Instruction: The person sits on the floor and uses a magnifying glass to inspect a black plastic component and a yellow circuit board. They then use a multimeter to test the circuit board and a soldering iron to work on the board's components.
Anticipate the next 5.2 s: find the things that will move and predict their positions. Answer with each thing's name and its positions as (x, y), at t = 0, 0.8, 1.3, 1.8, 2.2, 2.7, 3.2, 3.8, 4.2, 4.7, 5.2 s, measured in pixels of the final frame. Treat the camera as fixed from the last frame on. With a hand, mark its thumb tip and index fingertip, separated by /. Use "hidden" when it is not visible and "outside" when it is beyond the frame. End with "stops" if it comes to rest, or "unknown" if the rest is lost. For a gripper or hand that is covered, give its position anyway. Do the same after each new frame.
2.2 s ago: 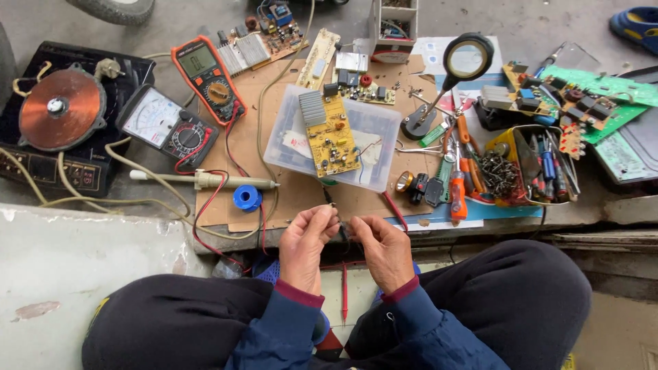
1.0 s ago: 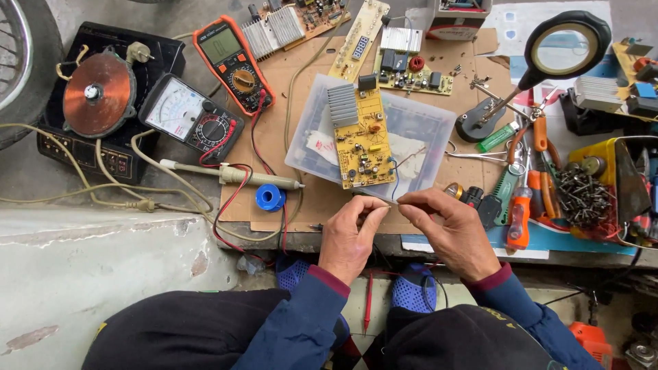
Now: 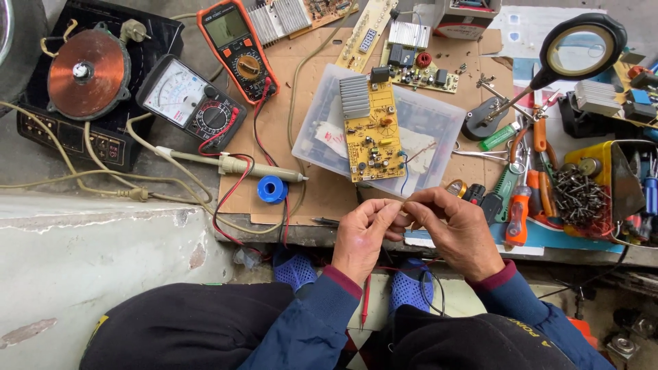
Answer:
yellow circuit board with heatsink: (371, 125) (373, 126) (370, 118) (374, 116) (371, 125) (351, 221) (331, 248) (347, 217) (332, 199) (322, 172) (335, 160)
black magnifying glass on stand: (580, 48) (580, 48) (580, 48) (580, 48) (580, 48) (580, 48) (580, 48) (580, 48) (580, 48) (580, 48) (579, 63)
tiny electronic component: (402, 205) (391, 173) (401, 164) (404, 163) hidden hidden hidden hidden hidden hidden hidden
left hand: (398, 206)/(401, 207) (360, 182)/(361, 187) (367, 166)/(366, 168) (369, 148)/(355, 156) (368, 150)/(360, 143) (328, 242)/(339, 227) (304, 275)/(320, 258) (312, 268)/(333, 246) (303, 242)/(321, 224) (301, 214)/(318, 203) (316, 203)/(333, 192)
right hand: (413, 207)/(407, 203) (399, 175)/(397, 169) (403, 164)/(403, 159) (406, 166)/(405, 162) (438, 177)/(431, 175) (443, 310)/(448, 298) (377, 300)/(377, 284) (379, 292)/(382, 277) (438, 241)/(438, 231) (419, 149)/(418, 142) (520, 102)/(511, 103)

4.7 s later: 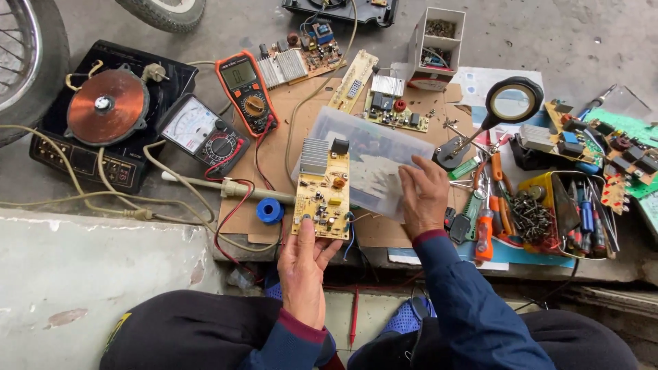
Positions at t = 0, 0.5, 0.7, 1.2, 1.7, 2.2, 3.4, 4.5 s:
yellow circuit board with heatsink: (323, 189) (333, 180) (335, 179) (339, 177) (348, 172) stops
black magnifying glass on stand: (512, 102) (518, 108) (568, 101) (502, 190) (340, 251) stops
left hand: (304, 225)/(318, 218) (316, 217)/(330, 209) (315, 218)/(331, 211) (315, 224)/(331, 213) (321, 232)/(331, 221) (320, 231)/(329, 218) (327, 234)/(331, 219) (327, 235)/(332, 223)
right hand: (401, 174)/(400, 168) (479, 137)/(473, 138) (517, 135)/(507, 139) (492, 272)/(478, 268) (369, 310)/(358, 292) stops

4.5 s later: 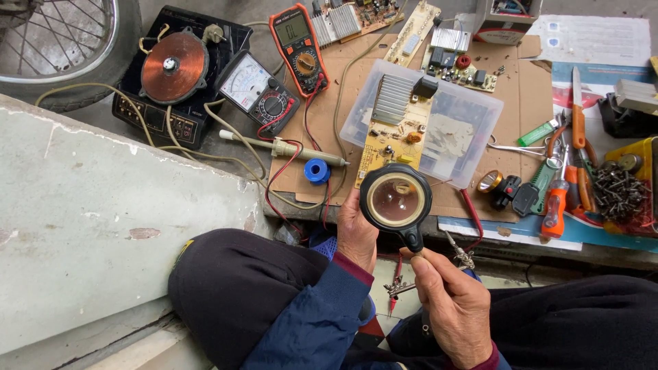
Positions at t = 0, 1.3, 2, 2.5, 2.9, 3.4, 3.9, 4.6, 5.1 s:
yellow circuit board with heatsink: (398, 134) (407, 214) (394, 205) (396, 222) (395, 223) (396, 227) stops
black magnifying glass on stand: (396, 198) (494, 178) (480, 186) (426, 198) (429, 199) (426, 198) (424, 200) stops
left hand: (375, 193)/(380, 183) (323, 116)/(340, 119) (407, 236)/(404, 222) (415, 250)/(407, 235) stops
right hand: (417, 267)/(409, 250) (469, 235)/(450, 237) (471, 238)/(448, 233) (445, 252)/(423, 250) (443, 252)/(420, 255) (441, 252)/(420, 252) stops

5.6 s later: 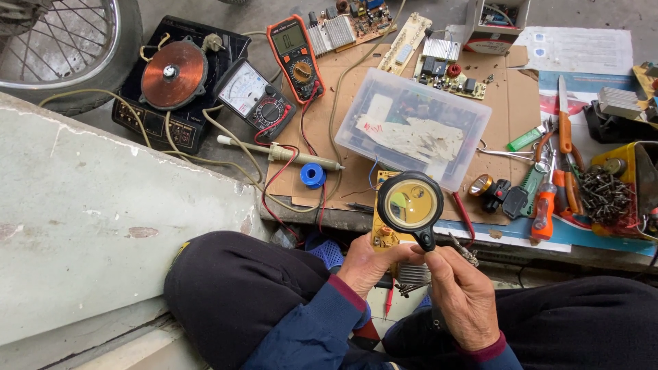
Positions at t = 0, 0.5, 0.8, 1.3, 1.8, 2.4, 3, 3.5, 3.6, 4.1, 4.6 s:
yellow circuit board with heatsink: (391, 232) (379, 207) (375, 202) (370, 186) (367, 180) (353, 190) (350, 195) (349, 194) (348, 194) (351, 192) (337, 201)
black magnifying glass on stand: (410, 202) (636, 73) outside (572, 27) (561, 49) stops
left hand: (411, 252)/(408, 239) (393, 229)/(382, 218) (380, 219)/(382, 211) (351, 192)/(369, 183) (352, 191)/(370, 186) (348, 202)/(354, 188) (332, 206)/(337, 188) (331, 194)/(335, 185) (330, 195)/(334, 184) (334, 200)/(340, 185) (324, 203)/(340, 200)
right hand: (429, 258)/(412, 251) (571, 164)/(558, 160) (556, 60)/(546, 67) (534, 78)/(528, 79) (505, 136)/(499, 131) (396, 232)/(398, 208) (376, 244)/(395, 199) (379, 243)/(396, 204) (377, 242)/(395, 203) (376, 244)/(394, 207) (355, 272)/(372, 230)

